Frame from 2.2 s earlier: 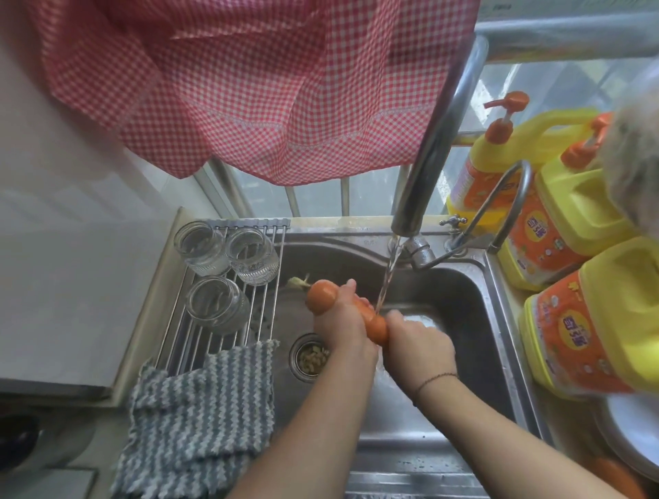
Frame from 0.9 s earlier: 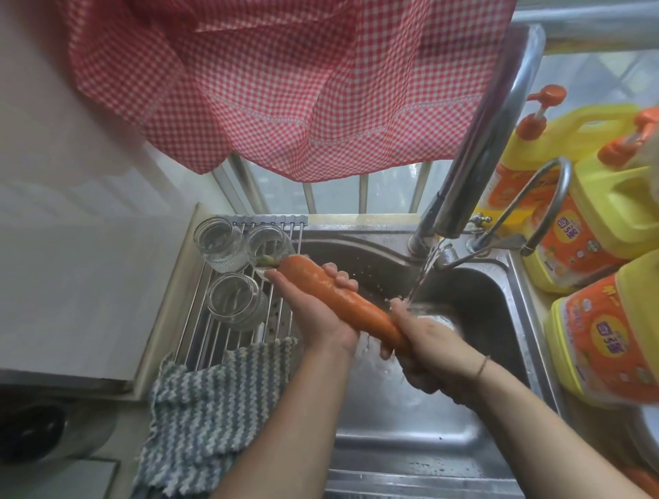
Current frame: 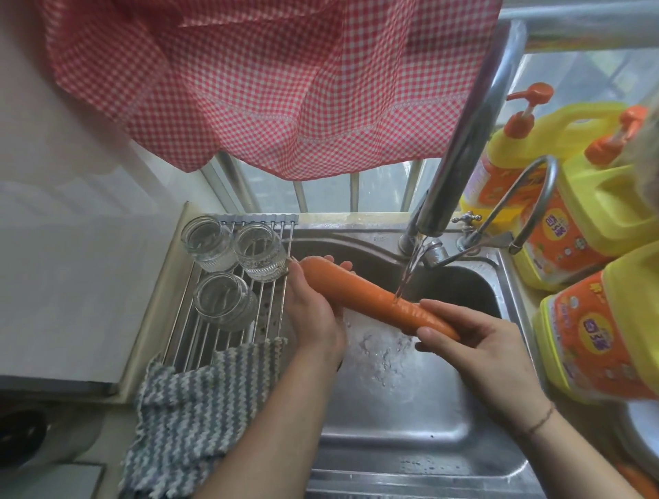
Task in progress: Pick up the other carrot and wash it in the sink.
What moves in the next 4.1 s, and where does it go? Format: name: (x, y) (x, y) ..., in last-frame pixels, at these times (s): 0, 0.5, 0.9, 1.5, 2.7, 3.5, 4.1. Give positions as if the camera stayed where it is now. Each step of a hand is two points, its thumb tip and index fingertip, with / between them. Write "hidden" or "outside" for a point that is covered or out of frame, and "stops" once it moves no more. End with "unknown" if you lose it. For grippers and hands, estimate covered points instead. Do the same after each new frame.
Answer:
thick carrot: (376, 301) (419, 320) (415, 325) (409, 324) (402, 335) (385, 318) (350, 282)
left hand: (297, 263)/(323, 260) (334, 282)/(351, 270) (348, 278)/(365, 275) (400, 297)/(355, 257) (368, 284)/(376, 284) (334, 268)/(381, 269) (286, 238)/(336, 246)
right hand: (421, 336)/(421, 302) (476, 372)/(472, 327) (467, 382)/(457, 366) (424, 343)/(429, 377) (407, 358)/(403, 380) (401, 376)/(400, 380) (363, 315)/(371, 303)

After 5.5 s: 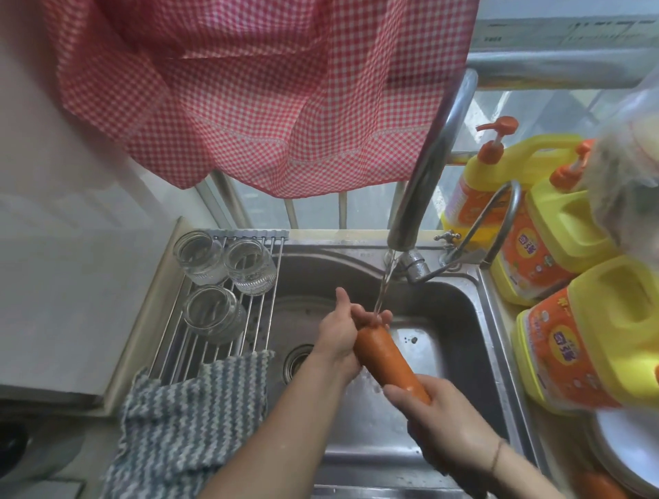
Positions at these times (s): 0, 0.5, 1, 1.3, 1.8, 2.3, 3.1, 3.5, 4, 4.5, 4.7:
thick carrot: (409, 389) (416, 399) (417, 385) (412, 371) (401, 382) (385, 332) (379, 350) (379, 348) (377, 352) (388, 349) (382, 355)
left hand: (344, 286)/(364, 314) (348, 278)/(379, 275) (372, 315)/(358, 326) (371, 301)/(352, 317) (330, 291)/(353, 288) (373, 293)/(341, 279) (359, 313)/(347, 292) (360, 312)/(349, 290) (356, 312)/(350, 299) (383, 314)/(357, 288) (346, 297)/(353, 300)

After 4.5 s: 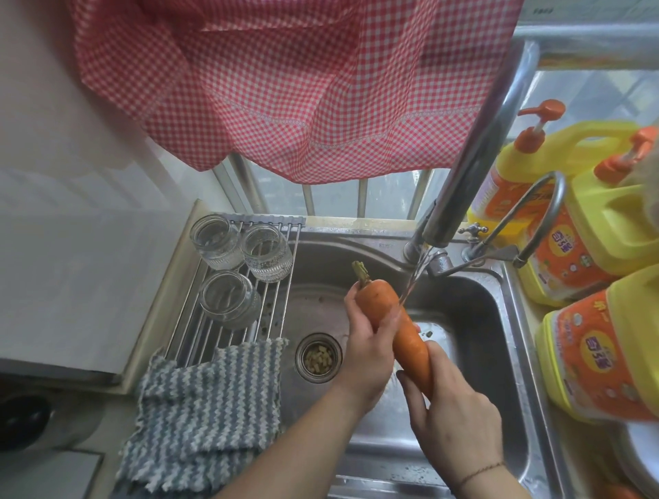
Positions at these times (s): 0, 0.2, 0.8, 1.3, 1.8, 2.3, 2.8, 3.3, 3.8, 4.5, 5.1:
thick carrot: (407, 345) (400, 351) (406, 347) (410, 349) (409, 351) (410, 350) (399, 336) (352, 289) (369, 301) (362, 293) (384, 308)
left hand: (403, 309)/(377, 280) (366, 290)/(372, 292) (390, 307)/(385, 285) (395, 319)/(389, 287) (409, 306)/(393, 290) (388, 309)/(381, 279) (372, 267)/(381, 271) (339, 261)/(351, 270) (342, 262)/(381, 273) (326, 281)/(364, 273) (360, 263)/(400, 283)
right hand: (392, 380)/(414, 345) (385, 389)/(409, 353) (392, 385)/(414, 350) (395, 386)/(418, 353) (396, 384)/(417, 354) (398, 371)/(412, 378) (390, 371)/(389, 366) (382, 293)/(357, 308) (458, 305)/(460, 286) (468, 282)/(475, 261) (468, 296)/(475, 259)

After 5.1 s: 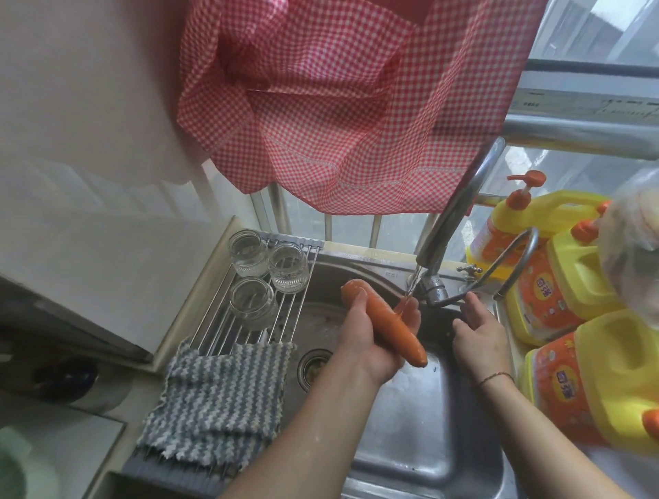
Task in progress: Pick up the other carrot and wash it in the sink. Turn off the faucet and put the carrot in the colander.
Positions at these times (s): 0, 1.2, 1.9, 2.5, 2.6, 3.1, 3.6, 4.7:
thick carrot: (384, 321) (359, 390) (374, 332) (357, 350) (358, 350) (396, 383) (432, 396) (475, 443)
metal faucet lever: (453, 299) (463, 290) stops
left hand: (368, 282)/(399, 303) (367, 349)/(383, 357) (394, 362)/(386, 322) (395, 365)/(394, 330) (396, 370)/(399, 336) (389, 384)/(388, 363) (340, 341)/(326, 352) (470, 466)/(482, 419)
right hand: (458, 323)/(467, 293) (382, 344)/(393, 314) (367, 327)/(368, 313) (419, 325)/(391, 337) (420, 331)/(395, 341) (419, 411)/(442, 374) (466, 432)/(477, 390) (577, 481)/(535, 464)

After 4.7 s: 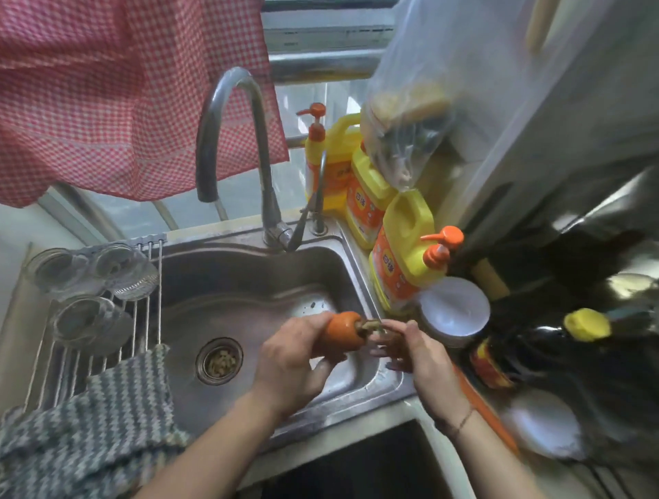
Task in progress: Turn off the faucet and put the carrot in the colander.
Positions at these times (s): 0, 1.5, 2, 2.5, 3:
thick carrot: (335, 334) (284, 423) outside outside outside
carrot with thin root tail: (484, 409) (308, 450) outside hidden outside
left hand: (338, 354)/(332, 314) (326, 393)/(296, 347) outside outside outside
right hand: (395, 319)/(376, 325) (291, 373)/(300, 309) outside outside outside

